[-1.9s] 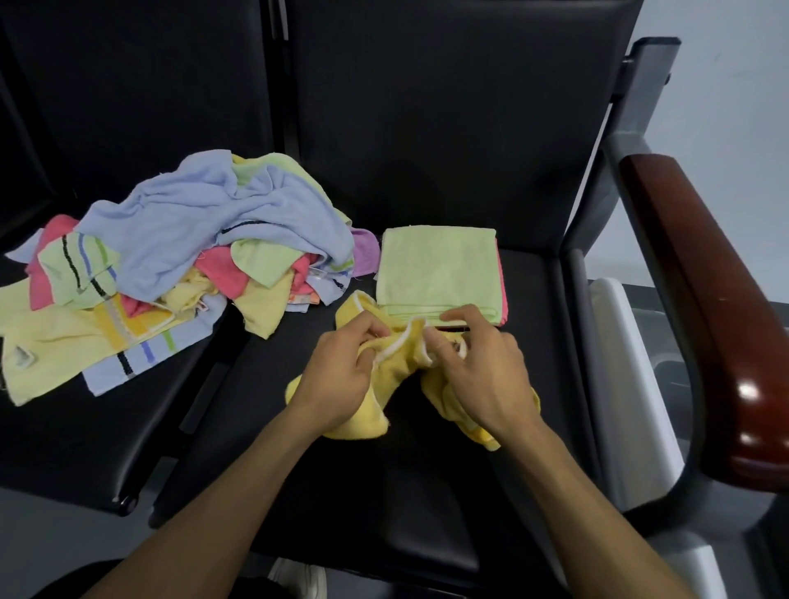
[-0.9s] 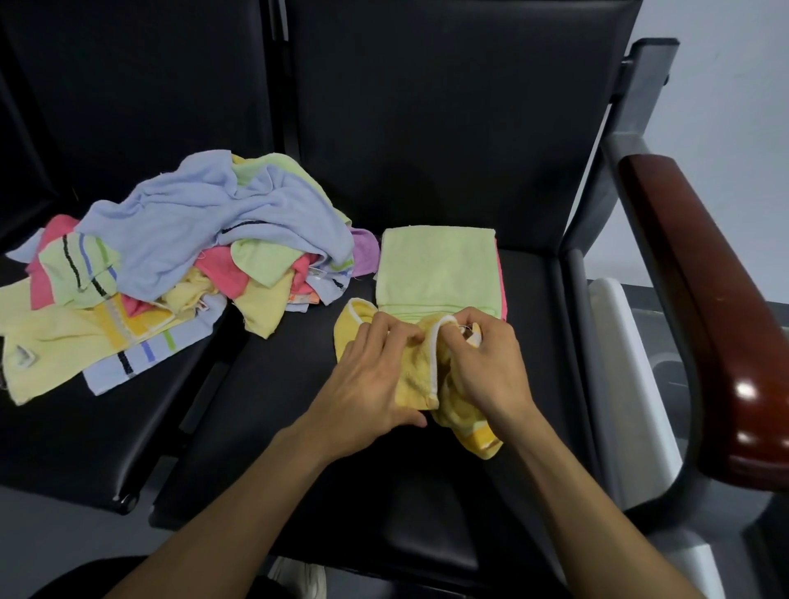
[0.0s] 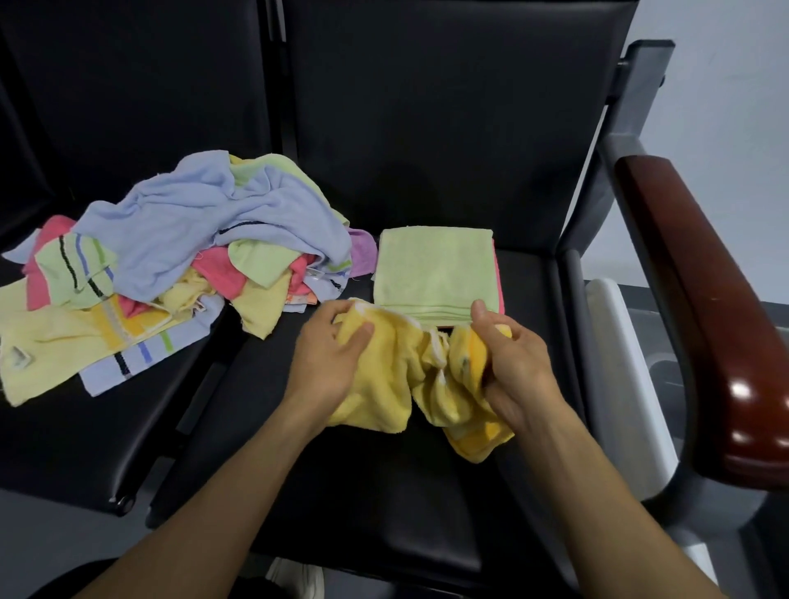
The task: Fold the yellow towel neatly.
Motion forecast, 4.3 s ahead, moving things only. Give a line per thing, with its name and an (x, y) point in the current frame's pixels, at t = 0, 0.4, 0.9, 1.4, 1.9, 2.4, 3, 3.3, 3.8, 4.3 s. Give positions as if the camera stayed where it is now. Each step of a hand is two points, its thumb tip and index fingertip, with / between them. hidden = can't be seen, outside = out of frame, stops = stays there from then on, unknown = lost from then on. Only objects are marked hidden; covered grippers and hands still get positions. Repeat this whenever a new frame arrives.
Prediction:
yellow towel with white trim: (413, 374) (412, 370) (402, 385) (407, 384) (395, 388) (379, 393) (374, 393) (374, 392) (370, 390) (368, 383)
left hand: (369, 321)/(364, 308) (381, 313)/(371, 303) (409, 326)/(407, 334) (400, 325)/(409, 338) (379, 328)/(382, 330) (335, 325)/(337, 326) (320, 319)/(323, 320) (312, 315)/(315, 321) (293, 311)/(295, 317) (263, 312)/(268, 313)
right hand: (467, 307)/(465, 318) (441, 326)/(447, 326) (419, 317)/(409, 314) (409, 325)/(420, 329) (416, 353)/(439, 373) (406, 372)/(444, 384) (398, 372)/(448, 373) (426, 358)/(472, 375) (449, 364)/(503, 378) (488, 357)/(520, 375)

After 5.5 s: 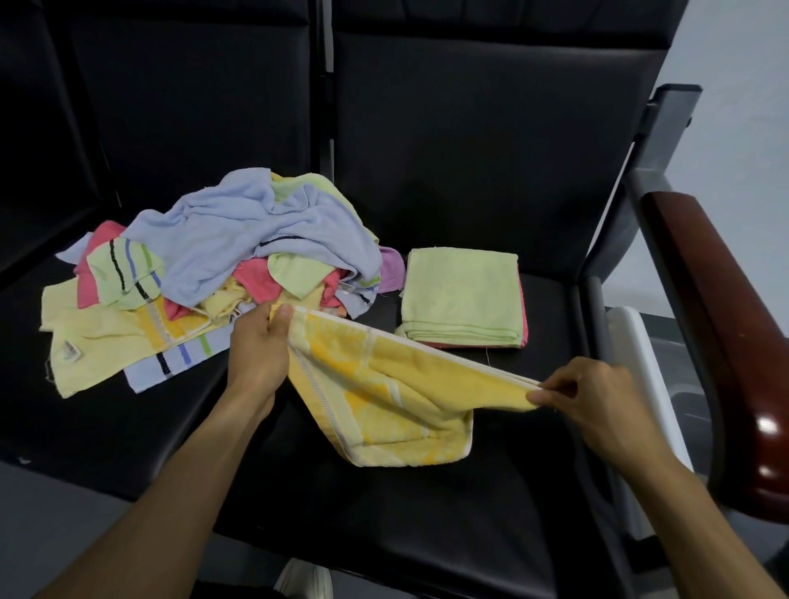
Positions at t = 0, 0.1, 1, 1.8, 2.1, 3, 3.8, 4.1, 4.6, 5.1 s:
yellow towel with white trim: (394, 393) (396, 393) (421, 323) (422, 446) (432, 484) (440, 442) (412, 525) (413, 470) (423, 467) (424, 488)
left hand: (282, 300)/(296, 320) (282, 296)/(292, 320) (196, 122)/(219, 150) outside (44, 131)/(101, 175) (92, 153)/(132, 209) (219, 284)/(226, 319) (283, 307)/(289, 327) (362, 315)/(359, 338) (420, 337)/(422, 347)
right hand: (529, 399)/(539, 398) (531, 391)/(541, 390) (764, 145)/(731, 167) outside outside outside (676, 325)/(662, 337) (583, 331)/(576, 342) (520, 324)/(518, 337) (449, 331)/(449, 340)

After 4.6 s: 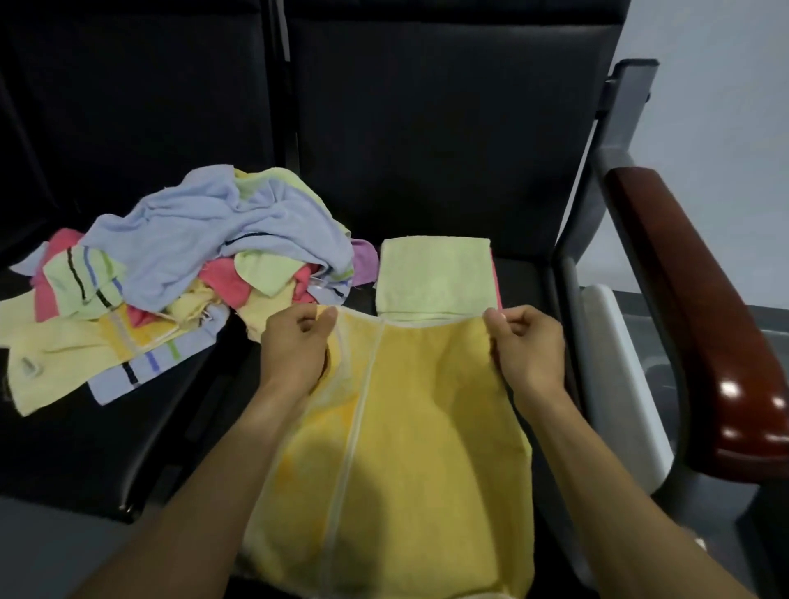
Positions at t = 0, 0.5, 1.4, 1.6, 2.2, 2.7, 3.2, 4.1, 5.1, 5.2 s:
yellow towel with white trim: (401, 457) (402, 478) (403, 479) (402, 479) (404, 498) (404, 497) (399, 493) (383, 476) (383, 304) (375, 279)
left hand: (331, 309)/(329, 332) (392, 326)/(394, 337) (412, 327)/(404, 339) (412, 358)/(393, 360) (410, 386)/(394, 383) (416, 386)/(399, 382) (385, 417)/(369, 410) (352, 363)/(347, 356) (254, 93)/(246, 101) (243, 56)/(235, 70)
right hand: (491, 307)/(490, 320) (421, 319)/(421, 328) (414, 320)/(401, 338) (441, 334)/(426, 332) (420, 369)/(406, 342) (422, 368)/(411, 360) (461, 353)/(439, 341) (451, 373)/(453, 369) (554, 113)/(560, 127) (628, 13)/(640, 36)

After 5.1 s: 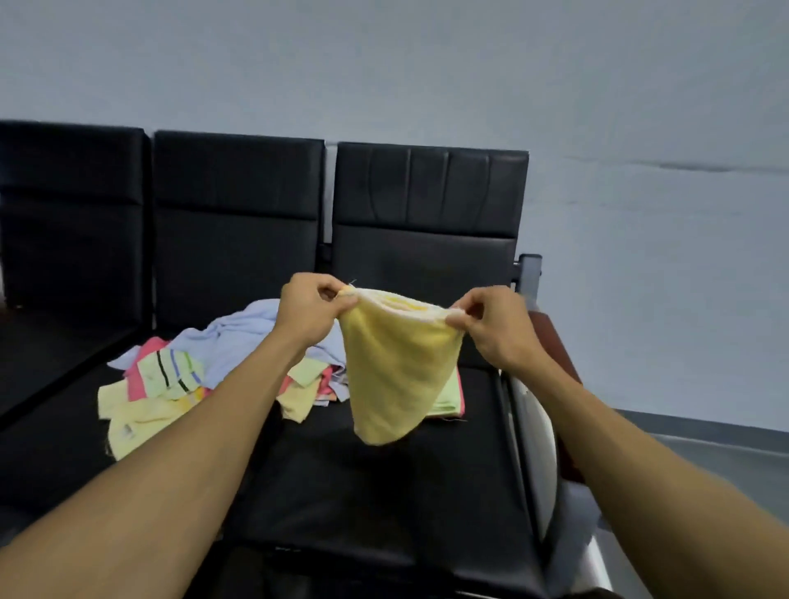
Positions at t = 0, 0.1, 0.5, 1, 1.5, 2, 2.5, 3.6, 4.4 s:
yellow towel with white trim: (394, 364) (393, 352) (402, 408) (403, 468) (396, 488) (392, 459) (387, 467) (375, 472) (374, 471)
left hand: (353, 290)/(352, 293) (356, 283)/(353, 287) (351, 274)/(350, 280) (356, 340)/(353, 355) (370, 386)/(364, 388) (379, 391)/(376, 382) (346, 465)/(359, 460) (334, 473)/(324, 496) (334, 515)/(317, 498)
right hand: (450, 303)/(452, 306) (461, 284)/(464, 289) (484, 282)/(483, 289) (482, 343)/(481, 352) (447, 390)/(447, 393) (440, 392)/(441, 396) (400, 420)/(403, 421) (374, 461)/(379, 461) (376, 461)/(379, 461)

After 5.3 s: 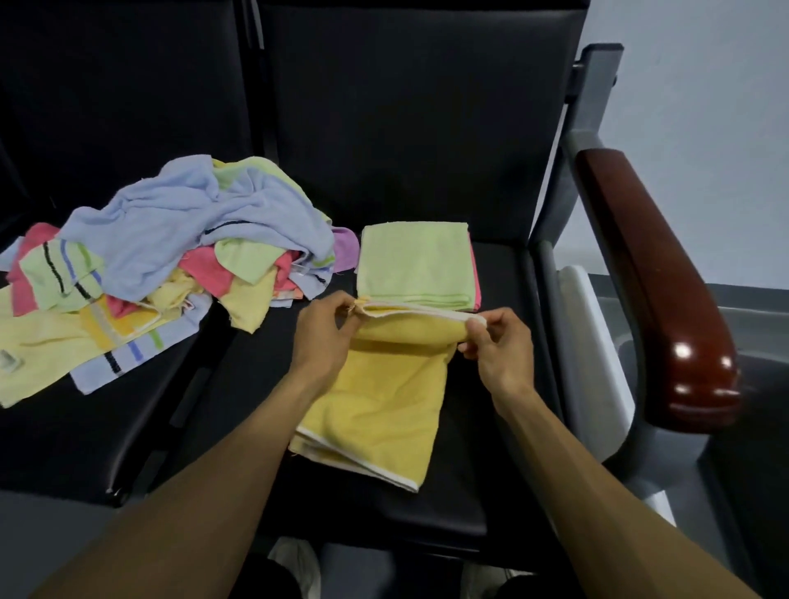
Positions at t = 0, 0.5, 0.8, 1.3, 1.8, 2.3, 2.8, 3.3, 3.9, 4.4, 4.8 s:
yellow towel with white trim: (382, 393) (372, 387) hidden (403, 526) (398, 444) (388, 417) (384, 417) (389, 396) (384, 394) (390, 395) (393, 409)
left hand: (361, 314)/(361, 316) (309, 165)/(302, 189) (239, 101)/(236, 148) (324, 260)/(320, 284) (347, 324)/(353, 332) (351, 326)/(347, 335) (349, 364)/(354, 350) (353, 392)/(369, 339) (376, 366)/(373, 328) (374, 363)/(364, 331) (364, 368)/(351, 352)
right hand: (474, 316)/(474, 323) (522, 160)/(529, 179) (658, 52)/(647, 97) (523, 246)/(521, 259) (459, 308)/(463, 319) (442, 340)/(454, 320) (446, 380)/(423, 367) (434, 395)/(418, 343) (393, 372)/(398, 338) (414, 365)/(424, 335) (419, 357)/(426, 345)

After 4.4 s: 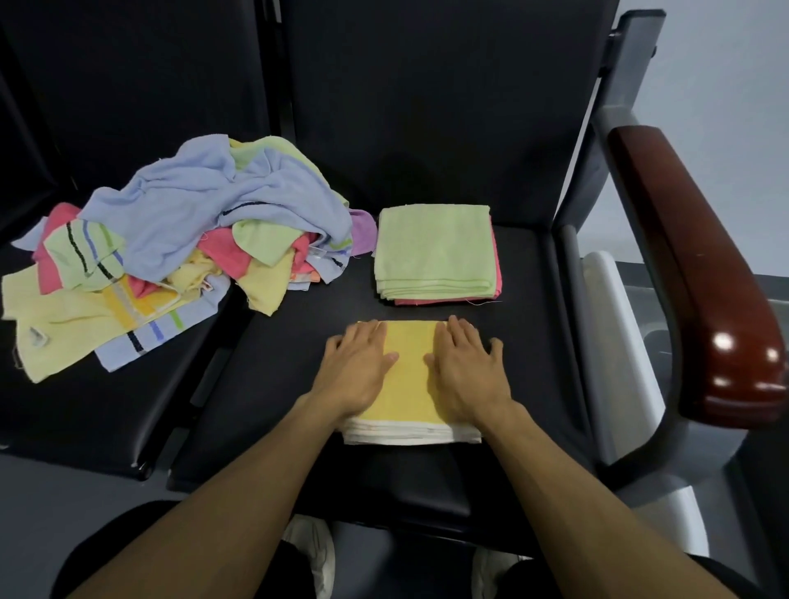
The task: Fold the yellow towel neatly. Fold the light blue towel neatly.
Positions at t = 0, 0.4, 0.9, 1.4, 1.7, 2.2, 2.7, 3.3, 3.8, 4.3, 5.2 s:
yellow towel with white trim: (409, 380) (412, 395) (405, 354) (417, 288) (442, 220) (435, 226) stops
light blue striped towel: (216, 201) (216, 201) (216, 201) (216, 201) (216, 201) (216, 201) (222, 210) (237, 218) (283, 288) (263, 294) (269, 294)
left hand: (392, 348)/(382, 315) (382, 353)/(369, 336) (381, 319)/(359, 278) (382, 296)/(391, 280) (411, 229)/(406, 217) (424, 240)/(420, 209) (296, 241)/(297, 232) (306, 232)/(291, 168) (428, 319)/(417, 335) (401, 359)/(415, 367) (366, 331)/(380, 315)
right hand: (432, 350)/(443, 321) (438, 343)/(446, 330) (444, 331)/(430, 332) (467, 300)/(445, 254) (465, 234)/(474, 222) (450, 233)/(456, 216) (322, 250)/(313, 239) (370, 200)/(357, 202) (477, 317)/(452, 290) (436, 339)/(402, 339) (445, 295)/(436, 278)

